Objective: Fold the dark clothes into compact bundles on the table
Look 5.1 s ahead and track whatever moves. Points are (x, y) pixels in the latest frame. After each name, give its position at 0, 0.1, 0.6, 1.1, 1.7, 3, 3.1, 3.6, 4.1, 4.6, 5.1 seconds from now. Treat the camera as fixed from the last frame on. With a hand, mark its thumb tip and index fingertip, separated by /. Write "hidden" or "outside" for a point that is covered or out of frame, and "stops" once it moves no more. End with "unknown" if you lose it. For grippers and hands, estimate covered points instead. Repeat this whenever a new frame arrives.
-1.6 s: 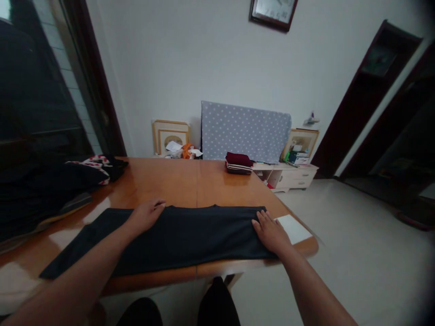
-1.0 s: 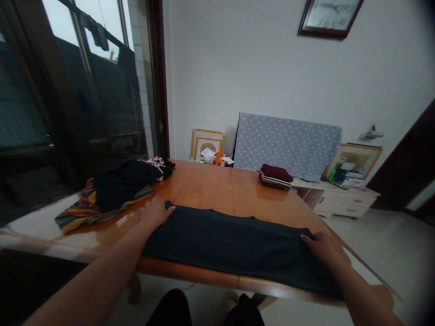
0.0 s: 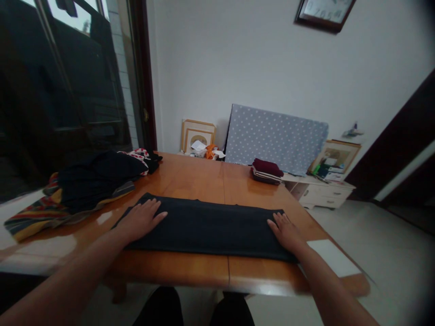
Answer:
dark trousers: (207, 227) (207, 227) (207, 227) (207, 227) (207, 227) hidden hidden hidden hidden (190, 228) (189, 227)
left hand: (164, 213)/(162, 202) (163, 216)/(160, 204) (175, 228)/(173, 210) (165, 238)/(159, 218) (163, 239)/(159, 220) (156, 245)/(163, 231) (156, 245)/(163, 231) unknown
right hand: (271, 221)/(274, 214) (271, 224)/(275, 216) (267, 238)/(272, 223) (274, 248)/(285, 236) (274, 247)/(283, 235) unknown

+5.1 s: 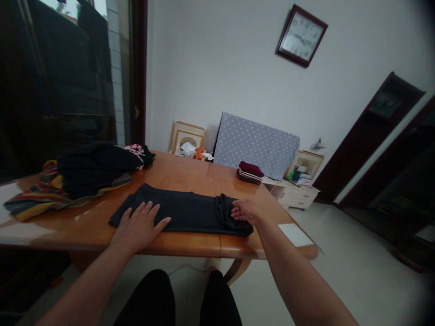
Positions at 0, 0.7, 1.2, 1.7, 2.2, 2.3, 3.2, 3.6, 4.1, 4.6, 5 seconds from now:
left hand: (167, 221)/(159, 206) (211, 223)/(221, 210) (222, 218)/(226, 216) (224, 229)/(223, 224) (226, 223)/(224, 224) (225, 217)/(224, 219) (230, 216)/(224, 208) (227, 217)/(222, 205) stops
right hand: (233, 202)/(234, 206) (253, 225)/(252, 216) (245, 230)/(249, 215) (252, 232)/(247, 219) (247, 236)/(243, 225) (253, 234)/(248, 224) (251, 236)/(247, 226) (251, 236)/(247, 226) (221, 235)/(219, 222) stops

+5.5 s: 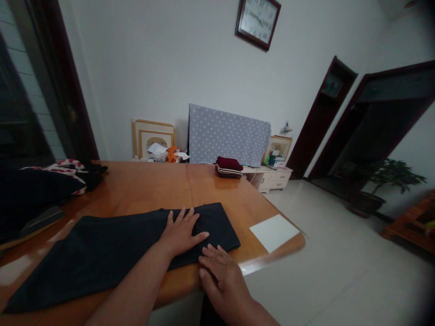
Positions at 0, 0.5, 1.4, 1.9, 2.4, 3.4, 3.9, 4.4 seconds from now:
dark trousers: (133, 247) (133, 247) (132, 246) (136, 243) (131, 247) (120, 256) (129, 252) (125, 249)
left hand: (207, 234)/(200, 216) (201, 224)/(198, 213) (204, 239)/(199, 218) (203, 245)/(199, 218) (199, 257)/(195, 226) (155, 221)/(162, 213) (163, 222)/(162, 210) (162, 225)/(167, 215)
right hand: (207, 274)/(198, 261) (246, 219)/(244, 220) (225, 222)/(231, 229) (226, 222)/(229, 224) unknown

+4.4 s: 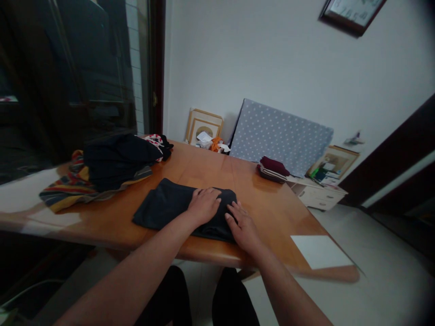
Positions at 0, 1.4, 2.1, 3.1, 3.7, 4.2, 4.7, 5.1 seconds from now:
left hand: (219, 201)/(220, 195) (224, 214)/(224, 204) (206, 237)/(217, 225) (207, 233)/(208, 236) (203, 235)/(208, 236) (204, 236)/(208, 237) (199, 227)/(205, 227) (153, 203)/(140, 201)
right hand: (228, 218)/(226, 207) (227, 247)/(222, 243) (235, 244)/(232, 237) (245, 248)/(238, 240) (226, 207)/(223, 200) (210, 204)/(213, 195) (202, 209)/(205, 198) (200, 209)/(205, 199)

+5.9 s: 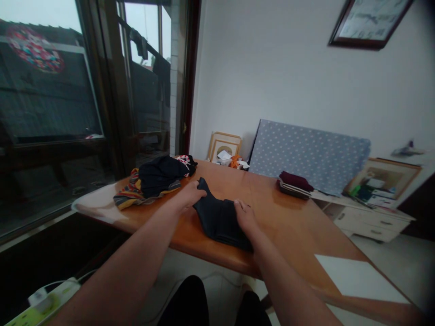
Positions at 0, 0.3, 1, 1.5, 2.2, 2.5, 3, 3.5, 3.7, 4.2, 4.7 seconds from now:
dark trousers: (220, 217) (234, 219) (241, 223) stops
left hand: (207, 195)/(207, 191) (234, 196)/(233, 193) (237, 214)/(240, 213) (242, 240)/(243, 221) (244, 242)/(242, 221) (238, 222)/(238, 214) (215, 214)/(216, 212) (220, 223)/(218, 216) (227, 229)/(223, 217) (242, 251)/(239, 227) (241, 250)/(238, 226)
right hand: (232, 203)/(230, 201) (257, 201)/(245, 203) (256, 220)/(254, 212) (264, 224)/(263, 216) (259, 212)/(258, 209) (264, 213)/(262, 210) (277, 234)/(275, 230) (282, 242)/(279, 237) stops

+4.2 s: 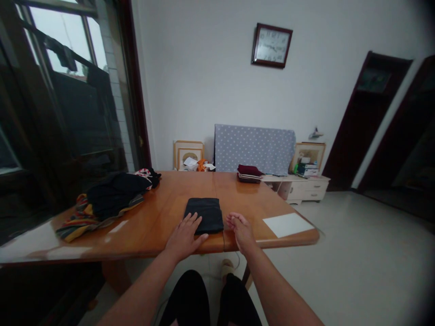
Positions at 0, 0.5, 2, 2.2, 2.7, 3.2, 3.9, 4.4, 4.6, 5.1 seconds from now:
dark trousers: (204, 215) (204, 215) (204, 215) (204, 215) (202, 215) (200, 212) (179, 217) stops
right hand: (233, 217)/(231, 216) (233, 217)/(231, 216) (222, 223)/(222, 219) (223, 225)/(221, 220) (223, 232)/(216, 220) (217, 216)/(214, 207) (216, 219)/(217, 213) (214, 220)/(214, 216) (211, 224)/(210, 218) (212, 220)/(210, 217)

